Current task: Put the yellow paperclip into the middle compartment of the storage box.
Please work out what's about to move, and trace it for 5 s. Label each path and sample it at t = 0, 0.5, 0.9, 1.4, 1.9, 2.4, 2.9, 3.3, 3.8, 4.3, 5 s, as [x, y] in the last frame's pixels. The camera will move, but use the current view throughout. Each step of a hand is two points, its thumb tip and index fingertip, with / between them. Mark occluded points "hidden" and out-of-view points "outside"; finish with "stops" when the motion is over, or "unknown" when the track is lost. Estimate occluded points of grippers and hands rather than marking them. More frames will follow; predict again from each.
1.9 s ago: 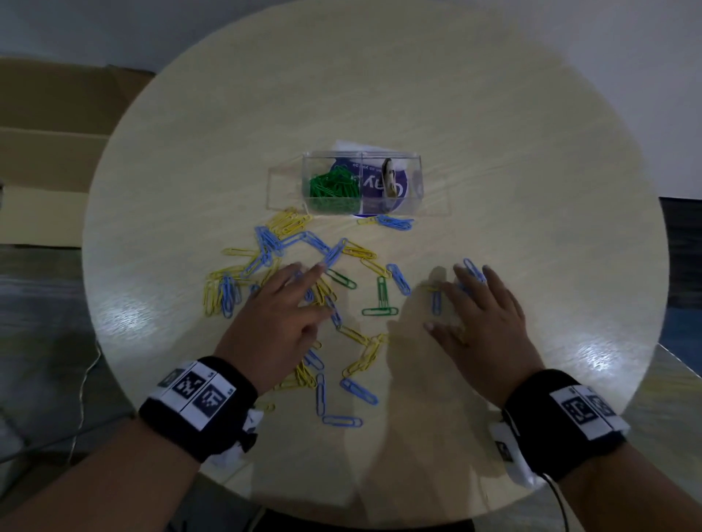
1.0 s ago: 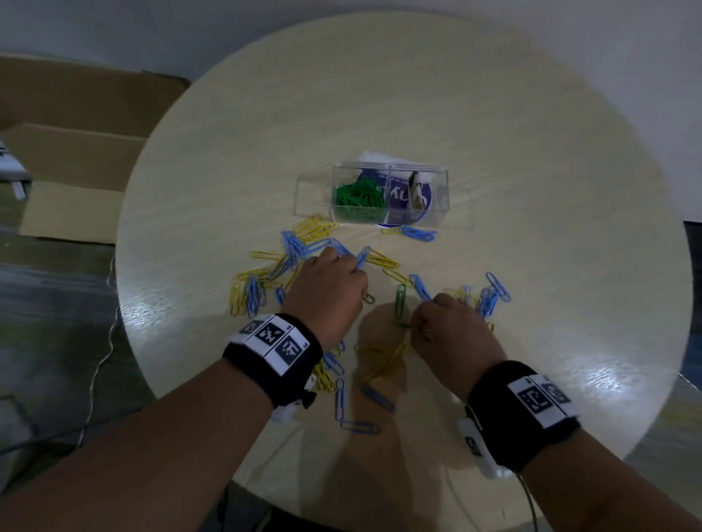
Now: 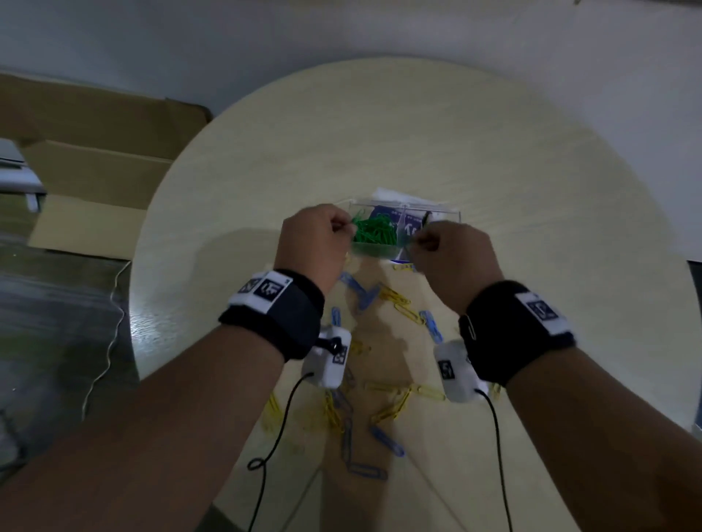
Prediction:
bunch of yellow paperclips: [327, 262] [327, 262] [327, 262] [327, 262] [327, 262] [326, 282] [355, 272] [384, 294] [386, 300] [387, 308] [450, 265]
bunch of yellow paperclips: [251, 323] [251, 323] [251, 323] [254, 322] [240, 323] [247, 326] [287, 293] [269, 305] [271, 286] [261, 299] [330, 252]
left hand: [350, 225]/[351, 224] [259, 403]/[256, 392] [292, 437]/[299, 420] [263, 334]/[246, 326] [234, 337]/[237, 329] [243, 326]/[245, 322] [276, 302]/[276, 295] [276, 304]/[280, 301] [253, 287]/[266, 274] [251, 305]/[257, 297] [329, 261]/[325, 258]
right hand: [414, 245]/[415, 251] [400, 452]/[389, 412] [428, 429]/[420, 397] [348, 311]/[336, 279] [352, 315]/[335, 288] [336, 286]/[333, 280] [361, 288]/[361, 284] [385, 304]/[387, 305] [388, 313]/[388, 311] [385, 323]/[383, 316] [452, 270]/[456, 274]

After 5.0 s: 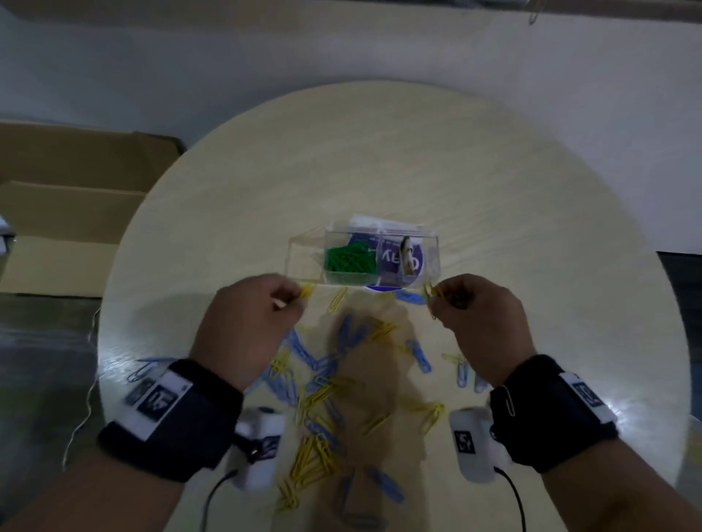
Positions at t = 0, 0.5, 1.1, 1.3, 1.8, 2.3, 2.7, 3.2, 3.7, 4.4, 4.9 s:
bunch of yellow paperclips: [431, 292] [457, 284] [390, 263] stops
bunch of yellow paperclips: [306, 291] [390, 270] stops
bunch of blue paperclips: [410, 297] [410, 297] [410, 297] [410, 297] [410, 297] [409, 295] [456, 295] stops
left hand: [305, 302]/[301, 299] [394, 243]/[391, 247] [315, 300]/[322, 301] [282, 334]/[289, 335] [280, 342]/[286, 342] [330, 323]/[334, 318] [318, 316]/[319, 312] [325, 346]/[328, 330] [310, 320]/[306, 316] [291, 366]/[300, 349] [276, 367]/[281, 354]
right hand: [432, 300]/[437, 303] [459, 286]/[464, 289] [416, 241]/[413, 242] [392, 290]/[401, 294] [394, 257]/[404, 267] [424, 337]/[412, 315] [415, 340]/[399, 322] [414, 362]/[397, 349] [395, 324]/[390, 311] [384, 337]/[383, 330] [376, 355]/[382, 334]

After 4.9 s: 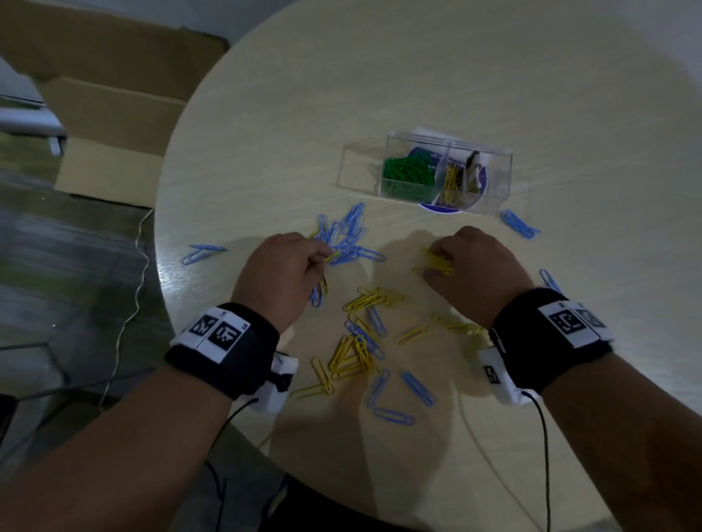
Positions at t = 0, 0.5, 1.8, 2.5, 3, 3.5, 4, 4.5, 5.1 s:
bunch of yellow paperclips: [440, 262] [431, 274] [471, 159] [449, 182] stops
bunch of yellow paperclips: [329, 258] [360, 278] [370, 230] [447, 171] [451, 184] stops
bunch of yellow paperclips: hidden hidden hidden hidden hidden [328, 359] [329, 339] [322, 343] [315, 381]
bunch of yellow paperclips: hidden hidden hidden hidden hidden hidden [447, 324] [432, 314] [482, 321]
left hand: [324, 269]/[329, 257] [346, 297]/[344, 294] [379, 238]/[384, 237] [462, 131]/[444, 164] [370, 358]/[386, 345] [309, 380]/[319, 372] [328, 358]/[316, 354] [315, 369]/[317, 357] [304, 400]/[308, 384]
right hand: [426, 271]/[433, 254] [435, 281]/[437, 275] [479, 160]/[479, 158] [551, 226]/[546, 219] [464, 369]/[459, 338] [458, 368]/[465, 322] [447, 348]/[441, 326] [436, 325]/[432, 320] [486, 334]/[478, 323]

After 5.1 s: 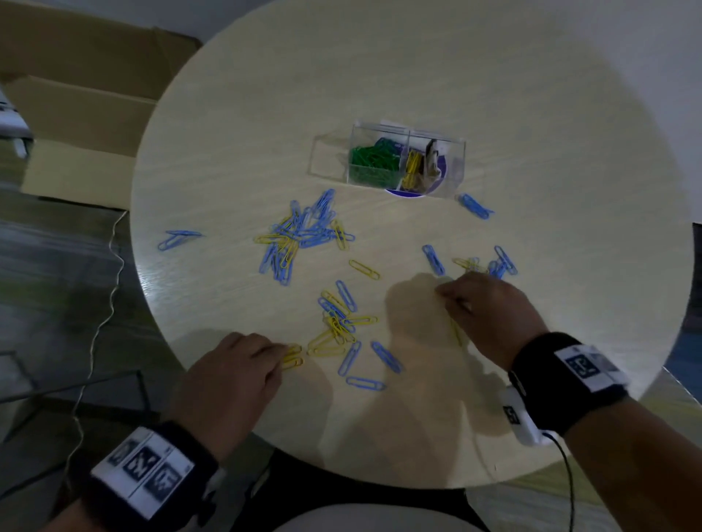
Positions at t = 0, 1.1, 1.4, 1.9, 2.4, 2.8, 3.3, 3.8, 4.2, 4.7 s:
bunch of yellow paperclips: [291, 355] [394, 129] [418, 150] [415, 165] stops
bunch of yellow paperclips: [444, 294] [475, 253] [496, 219] [421, 155] [414, 164] [414, 164] [414, 164] hidden hidden hidden
bunch of yellow paperclips: hidden hidden hidden hidden hidden [343, 231] [360, 224] [397, 240] [377, 256] [368, 278]
bunch of yellow paperclips: hidden hidden hidden hidden hidden hidden hidden [270, 220] [274, 223] [272, 251]
left hand: [279, 369]/[284, 357] [406, 135]/[406, 122] [431, 144]/[419, 134] [347, 169]/[349, 163] [325, 327]/[332, 296] [267, 238]/[281, 228] [258, 214]/[260, 216] [229, 198]/[233, 195] [264, 226]/[261, 224] [262, 255]/[261, 251]
right hand: [447, 303]/[439, 295] [481, 269]/[482, 254] [494, 226]/[498, 212] [424, 134]/[431, 134] [411, 290]/[426, 256] [367, 257]/[361, 251] [358, 226]/[361, 226] [398, 245]/[401, 248] [382, 260]/[377, 257] [371, 283]/[375, 276]

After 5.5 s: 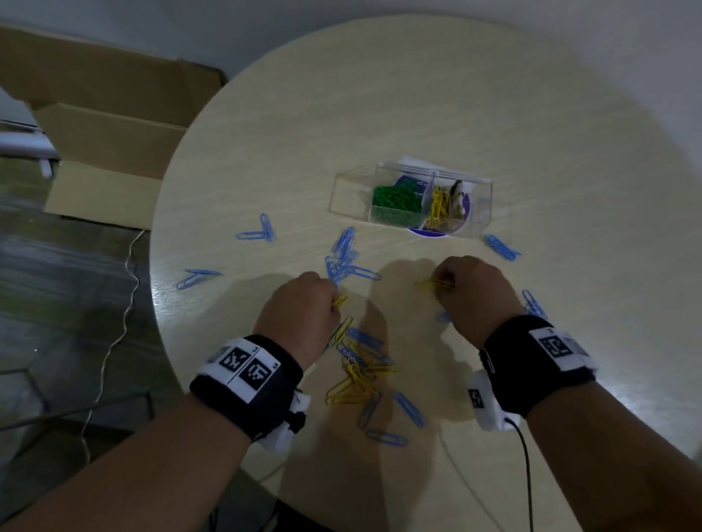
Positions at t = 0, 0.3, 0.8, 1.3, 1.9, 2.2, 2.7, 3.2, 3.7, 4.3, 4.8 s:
bunch of yellow paperclips: [432, 284] [420, 293] [422, 301] [472, 277] [485, 214] [439, 203] [439, 203] [439, 203] hidden hidden hidden
bunch of yellow paperclips: [340, 299] [345, 303] [335, 300] [380, 266] [435, 198] [439, 203] [439, 203] [439, 203] hidden hidden hidden
bunch of yellow paperclips: hidden hidden hidden hidden hidden hidden hidden [495, 312] [495, 307] [494, 301] [530, 357]
left hand: [336, 304]/[334, 300] [329, 316]/[326, 315] [330, 308]/[331, 296] [388, 273]/[384, 271] [434, 171]/[435, 161] [387, 196]/[392, 189] [373, 211]/[381, 204] [326, 394]/[350, 366] [310, 349]/[319, 325] [317, 341]/[321, 322] [312, 335]/[320, 323]
right hand: [438, 288]/[433, 284] [430, 297]/[427, 292] [435, 301]/[428, 294] [481, 284]/[481, 279] [491, 218]/[498, 210] [473, 181]/[468, 178] [446, 217]/[440, 224] [380, 455]/[377, 389] [527, 336]/[519, 311] [510, 314]/[504, 311] [525, 370]/[537, 366]

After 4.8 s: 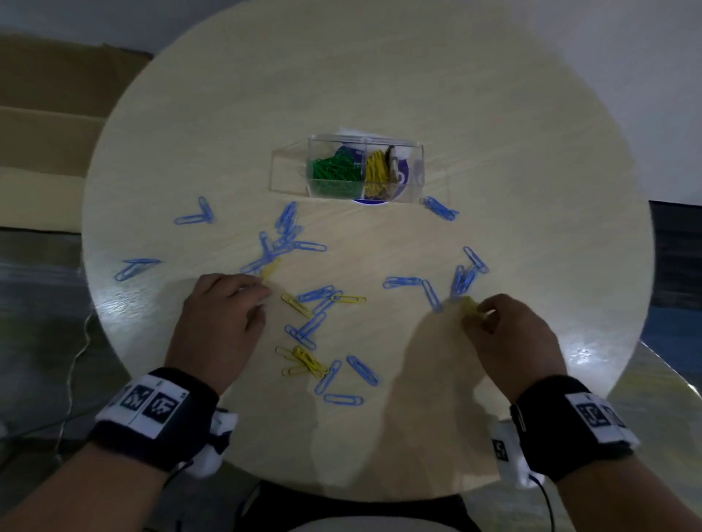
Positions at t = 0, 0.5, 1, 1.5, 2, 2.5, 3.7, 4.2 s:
bunch of yellow paperclips: [469, 307] [410, 325] [346, 292] [357, 311] [379, 297] [439, 195] [364, 178] [364, 178]
bunch of yellow paperclips: [270, 270] [270, 270] [262, 271] [278, 309] [276, 295] [378, 148] [364, 178] [364, 178]
left hand: [259, 310]/[268, 299] [270, 345]/[279, 337] [264, 279]/[262, 282] [284, 317]/[276, 313] [271, 323]/[263, 315] [370, 153]/[371, 156] [244, 349]/[262, 336] [252, 405]/[265, 396]
right hand: [468, 320]/[478, 316] [420, 349]/[416, 335] [353, 300]/[355, 293] [360, 316]/[361, 313] [379, 301]/[378, 301] [436, 208]/[442, 203] [381, 234]/[369, 225] [367, 379]/[360, 344]

